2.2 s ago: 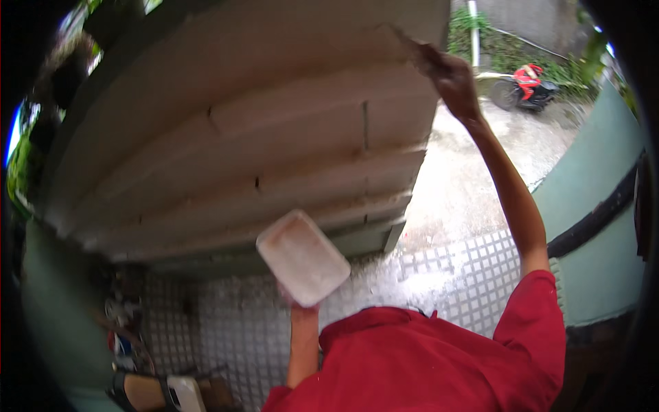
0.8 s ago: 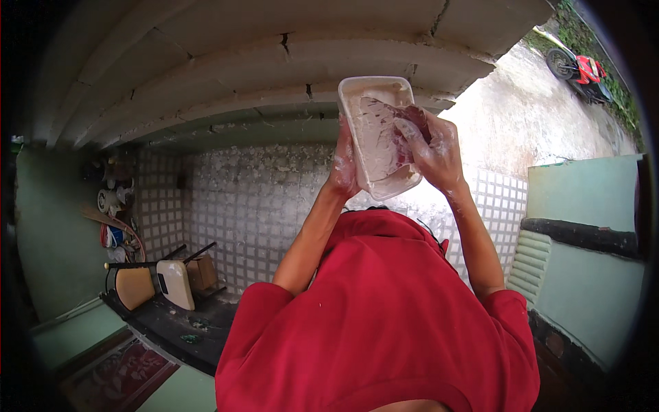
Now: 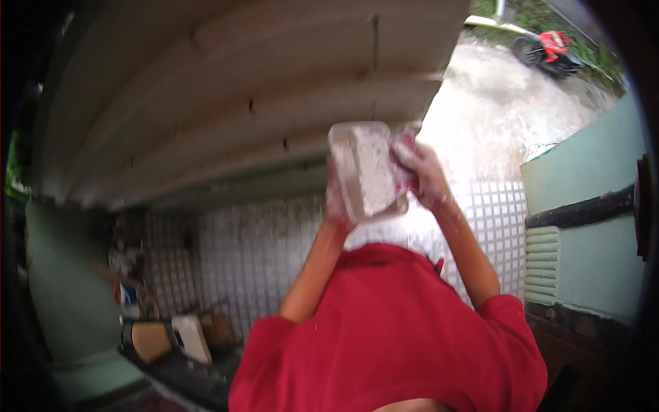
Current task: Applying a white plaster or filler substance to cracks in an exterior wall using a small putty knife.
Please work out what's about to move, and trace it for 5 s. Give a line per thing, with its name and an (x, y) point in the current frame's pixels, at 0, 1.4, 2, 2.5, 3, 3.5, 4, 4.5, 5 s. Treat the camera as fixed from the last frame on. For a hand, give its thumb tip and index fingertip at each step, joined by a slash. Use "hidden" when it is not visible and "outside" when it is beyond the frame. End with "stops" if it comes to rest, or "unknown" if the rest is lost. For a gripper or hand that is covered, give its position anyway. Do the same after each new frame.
white plastic tub of filler: (366, 171) (328, 197) (314, 204) (314, 194) (306, 193) hidden hidden hidden hidden
red putty knife: (385, 169) outside outside (453, 3) outside outside outside (445, 1) outside
left hand: (328, 163)/(367, 153) (297, 205)/(311, 177) (285, 203)/(297, 179) (279, 205)/(293, 177) (275, 198)/(291, 175) unknown
right hand: (397, 150)/(387, 148) outside outside (475, 2)/(464, 1) outside outside outside outside outside

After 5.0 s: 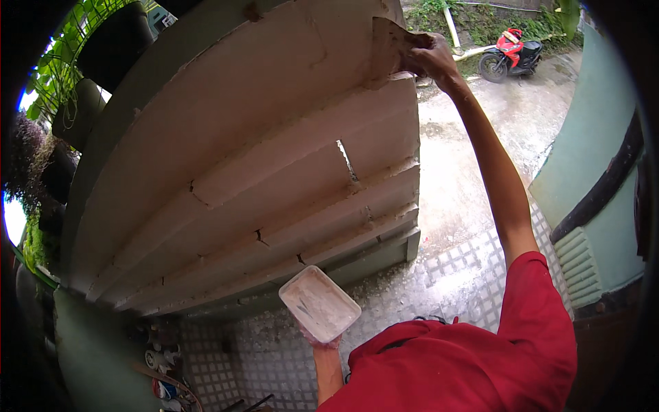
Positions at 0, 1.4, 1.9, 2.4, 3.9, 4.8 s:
red putty knife: (392, 48) (366, 62) (383, 43) (376, 16) (371, 19) (379, 40)
right hand: (403, 49)/(398, 43) (369, 78)/(365, 68) (380, 47)/(361, 33) (366, 25)/(352, 15) (372, 40)/(349, 27) (372, 51)/(355, 38)

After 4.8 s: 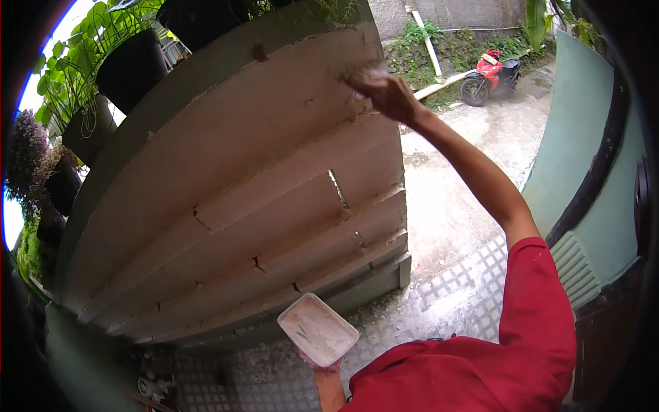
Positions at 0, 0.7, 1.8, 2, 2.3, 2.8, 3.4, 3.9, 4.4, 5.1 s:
white plastic tub of filler: (318, 330) (312, 331) (303, 334) (300, 329) (297, 334) (293, 339) (289, 344) (293, 339) (286, 349) (295, 344)
red putty knife: (362, 79) (347, 68) (341, 59) (267, 95) (351, 57) (354, 80) (336, 92) (345, 87) (305, 98) (314, 83)
left hand: (290, 355)/(296, 341) (287, 340)/(296, 319) (280, 338)/(288, 315) (278, 339)/(285, 318) (270, 337)/(276, 316) (270, 346)/(277, 326) (266, 353)/(274, 332) (268, 348)/(276, 326) (266, 363)/(272, 341) (274, 364)/(278, 342)
right hand: (357, 89)/(342, 78) (348, 82)/(326, 75) (342, 63)/(336, 54) (275, 102)/(265, 95) (352, 64)/(347, 58) (348, 84)/(345, 65) (335, 91)/(330, 76) (355, 85)/(346, 77) (311, 92)/(303, 87) (318, 74)/(311, 76)

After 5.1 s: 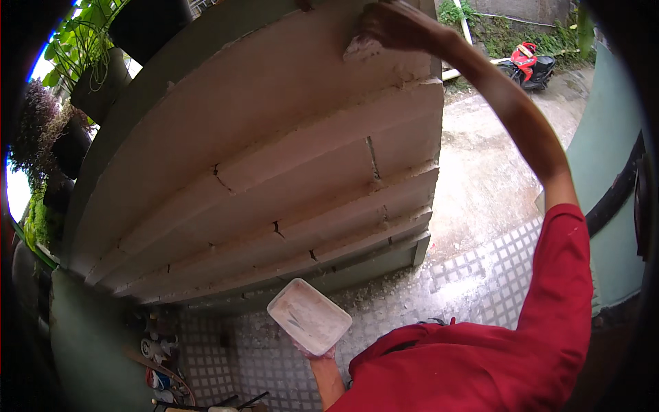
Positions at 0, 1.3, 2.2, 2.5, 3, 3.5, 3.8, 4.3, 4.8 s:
white plastic tub of filler: (309, 316) (329, 306) (334, 313) (336, 316) (323, 311) (313, 308) (309, 310) (311, 309) (317, 302)
red putty knife: (361, 42) (402, 54) (414, 76) (426, 88) (446, 49) (381, 66) (394, 57) (369, 46) (356, 68)
left hand: (285, 337)/(292, 313) (303, 316)/(312, 294) unknown
right hand: (368, 33)/(359, 35) (410, 45)/(402, 40) (421, 67)/(417, 64) (430, 99)/(422, 90) (453, 51)/(448, 49) (393, 65)/(384, 55) (399, 69)/(393, 53) (371, 62)/(371, 60) (360, 69)/(358, 62)

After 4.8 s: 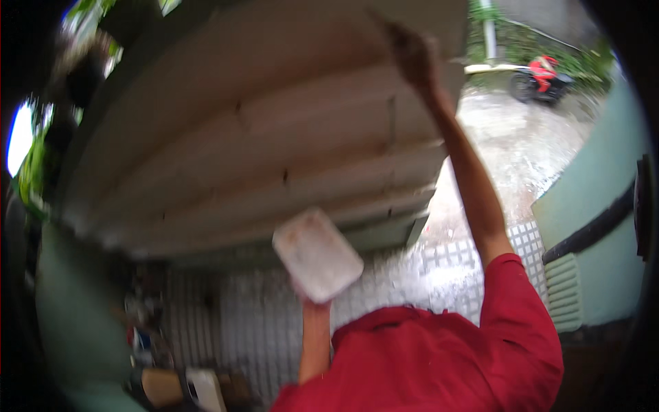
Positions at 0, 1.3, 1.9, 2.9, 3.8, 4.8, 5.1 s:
white plastic tub of filler: (317, 255) (337, 271) (345, 269) (387, 231) (376, 238) (350, 242) (338, 248)
red putty knife: (387, 33) (349, 262) (354, 268) (419, 222) (422, 47) (452, 21) (437, 24)
left hand: (290, 269)/(302, 245) (302, 265)/(337, 247) (312, 263)/(346, 248) (351, 224)/(380, 209) (343, 234)/(366, 218) (320, 243)/(337, 222) (309, 251)/(324, 231)
right hand: (391, 34)/(390, 28) (348, 254)/(361, 253) (352, 263)/(360, 260) (430, 215)/(421, 211) (432, 41)/(426, 43) (455, 14)/(451, 16) (438, 24)/(436, 22)

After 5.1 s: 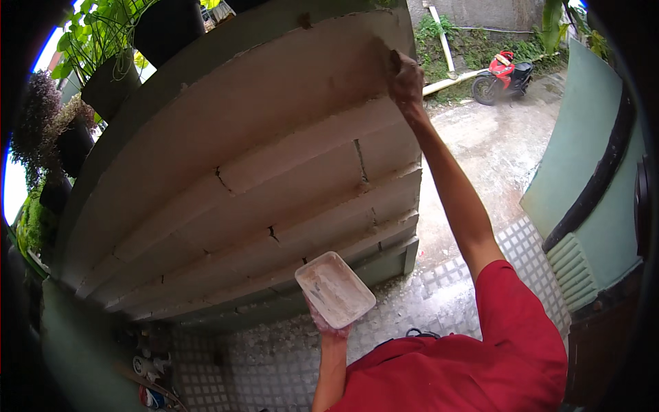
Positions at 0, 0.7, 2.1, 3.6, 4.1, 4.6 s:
white plastic tub of filler: (335, 289) (315, 292) (312, 296) (315, 321) (286, 317) hidden
red putty knife: (389, 60) (365, 65) (330, 48) (288, 71) (290, 77) (279, 69)
left hand: (307, 297)/(319, 276) (292, 299)/(304, 279) (288, 302)/(298, 284) (289, 332)/(298, 308) (266, 321)/(275, 301) unknown
right hand: (390, 59)/(388, 57) (364, 73)/(366, 70) (334, 57)/(329, 54) (296, 88)/(282, 70) (292, 97)/(278, 81) (280, 86)/(262, 71)

